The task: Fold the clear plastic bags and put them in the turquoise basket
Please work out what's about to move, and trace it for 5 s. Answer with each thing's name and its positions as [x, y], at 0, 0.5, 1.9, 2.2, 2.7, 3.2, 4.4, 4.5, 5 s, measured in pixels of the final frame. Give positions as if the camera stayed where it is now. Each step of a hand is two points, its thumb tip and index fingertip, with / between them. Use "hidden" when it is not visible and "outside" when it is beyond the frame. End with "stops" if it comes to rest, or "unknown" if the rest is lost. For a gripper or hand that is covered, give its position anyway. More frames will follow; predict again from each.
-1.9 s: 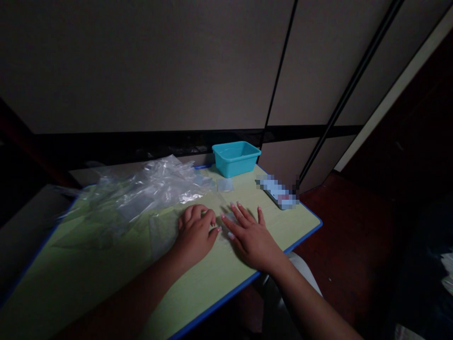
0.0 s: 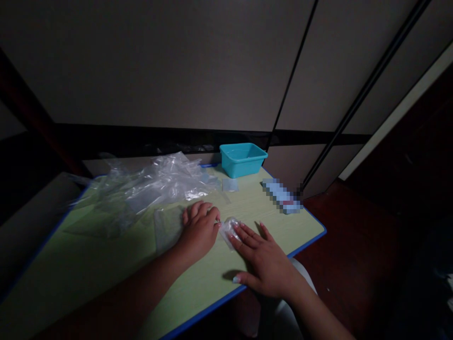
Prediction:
small folded clear plastic bag: [230, 231] [236, 238] [232, 234] [236, 239] [236, 237] [234, 236] [234, 233] stops
left hand: [215, 223]/[219, 221] [241, 253]/[250, 230] [234, 240]/[232, 213] [238, 249]/[244, 227] [228, 236]/[239, 217] [220, 239]/[239, 214] [235, 241]/[235, 206] [235, 241]/[235, 206] [236, 243]/[236, 212]
right hand: [233, 285]/[228, 236] [233, 286]/[226, 245] [240, 276]/[232, 248] [240, 275]/[232, 251] [242, 266]/[237, 233] [231, 287]/[226, 241] [234, 222]/[243, 228] [235, 225]/[244, 230] [241, 238]/[238, 216]

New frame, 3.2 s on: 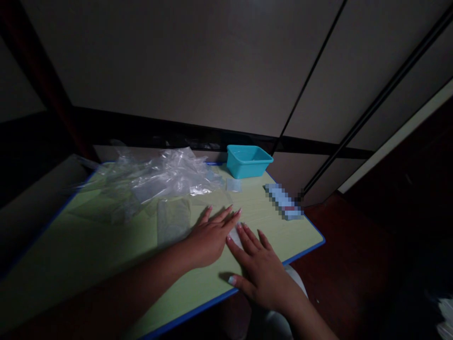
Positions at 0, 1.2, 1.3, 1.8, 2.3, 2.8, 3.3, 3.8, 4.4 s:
left hand: [220, 237]/[241, 214] [235, 241]/[238, 206] [235, 241]/[238, 206] [235, 242]/[239, 212] [242, 253]/[248, 224] [240, 245]/[242, 220] [236, 243]/[238, 219] [236, 247]/[238, 218] [230, 224]/[232, 211]
right hand: [228, 285]/[227, 239] [235, 222]/[243, 229] [236, 225]/[244, 231] [241, 238]/[240, 216] [240, 273]/[234, 236] [238, 274]/[232, 239] [265, 204]/[258, 204] [249, 198]/[241, 204] [259, 213]/[244, 224]

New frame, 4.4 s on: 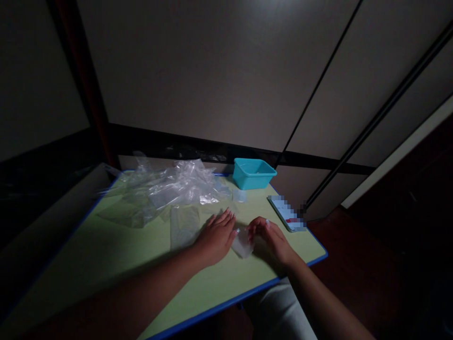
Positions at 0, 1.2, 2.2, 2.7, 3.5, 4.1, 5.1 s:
small folded clear plastic bag: [241, 242] [239, 223] [227, 201] [244, 192] [243, 192] [239, 189] [262, 176]
left hand: [237, 232]/[239, 220] [238, 217]/[239, 217] [225, 191]/[220, 194] [244, 178]/[236, 183] [239, 184]/[233, 188] [234, 181]/[228, 191] unknown
right hand: [265, 222]/[250, 232] [253, 211]/[248, 207] [233, 190]/[231, 195] [252, 184]/[246, 190] [251, 183]/[240, 185] [243, 188]/[238, 189] [266, 179]/[261, 179]

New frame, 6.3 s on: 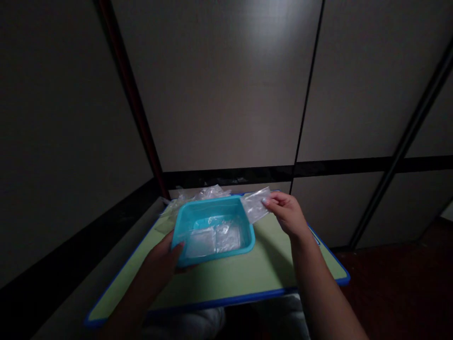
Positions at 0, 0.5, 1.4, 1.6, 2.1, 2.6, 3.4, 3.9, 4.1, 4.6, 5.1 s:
small folded clear plastic bag: [256, 205] [229, 255] [227, 256] [227, 259] [227, 258] [224, 258] hidden hidden hidden hidden hidden
turquoise plastic basket: [214, 230] [214, 246] [210, 246] [210, 248] [209, 249] [207, 249] [239, 213] [270, 191] [265, 192] [256, 189] [259, 191]
left hand: [184, 242]/[186, 228] [190, 254]/[187, 231] [189, 253]/[186, 230] [189, 254]/[185, 231] [187, 254]/[183, 233] [184, 252]/[181, 233] [204, 214]/[201, 206] [211, 257]/[215, 227] [209, 239]/[210, 218] [206, 240]/[203, 232] [200, 220]/[199, 224]
right hand: [262, 202]/[261, 202] [233, 248]/[229, 252] [234, 254]/[228, 256] [236, 251]/[226, 253] [230, 241]/[227, 241] [230, 237]/[228, 235] [250, 222]/[253, 221] [273, 193]/[274, 191] [270, 193]/[270, 191] [249, 200]/[250, 193] [204, 233]/[211, 234]

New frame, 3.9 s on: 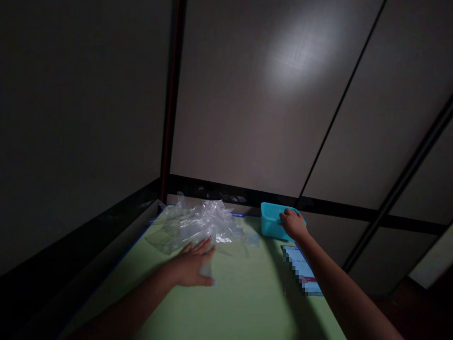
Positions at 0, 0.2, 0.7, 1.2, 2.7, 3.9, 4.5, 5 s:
turquoise plastic basket: [280, 221] [274, 220] [270, 217] [273, 220] stops
clear plastic glove-shaped bag: [202, 264] [202, 264] [201, 263] [204, 259] [209, 278] [213, 243] [204, 278] [222, 257]
left hand: [210, 288]/[217, 249] [211, 264]/[213, 237] [204, 263]/[203, 252] [208, 239]/[205, 243] [213, 245]/[209, 251] [197, 230]/[194, 231] [212, 250]/[209, 248] [218, 255]/[221, 253]
right hand: [280, 223]/[281, 221] [276, 222]/[277, 220] [258, 226]/[259, 218] [209, 256]/[215, 258] [215, 257]/[215, 258] [236, 235]/[237, 233] [217, 257]/[222, 255] [240, 230]/[240, 240]

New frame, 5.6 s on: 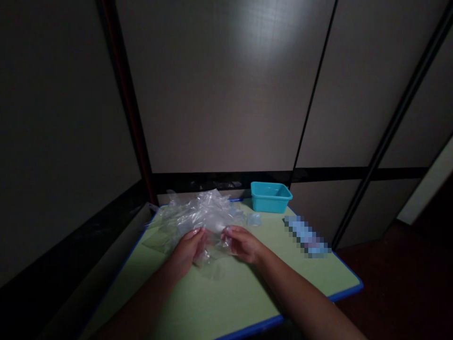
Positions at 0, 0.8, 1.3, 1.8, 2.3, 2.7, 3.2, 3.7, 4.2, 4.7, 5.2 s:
clear plastic glove-shaped bag: [214, 248] [210, 243] [222, 268] [226, 251] [226, 248] [227, 245] [224, 242] [227, 242] [225, 253] [215, 255] [200, 284]
left hand: [210, 230]/[209, 233] [201, 227]/[198, 236] [218, 243]/[218, 250] [211, 240]/[206, 240] [207, 226]/[213, 233] [218, 246]/[218, 233] [211, 234]/[212, 235] [209, 245]/[208, 237] [207, 252]/[208, 234] [192, 219]/[196, 224] unknown
right hand: [228, 231]/[226, 233] [242, 213]/[242, 223] [224, 235]/[231, 240] [240, 218]/[243, 225] [245, 212]/[246, 220] [247, 212]/[249, 219] [248, 211]/[248, 218] [248, 214]/[250, 220] [249, 235]/[245, 222] [224, 238]/[218, 234] [228, 248]/[220, 229]

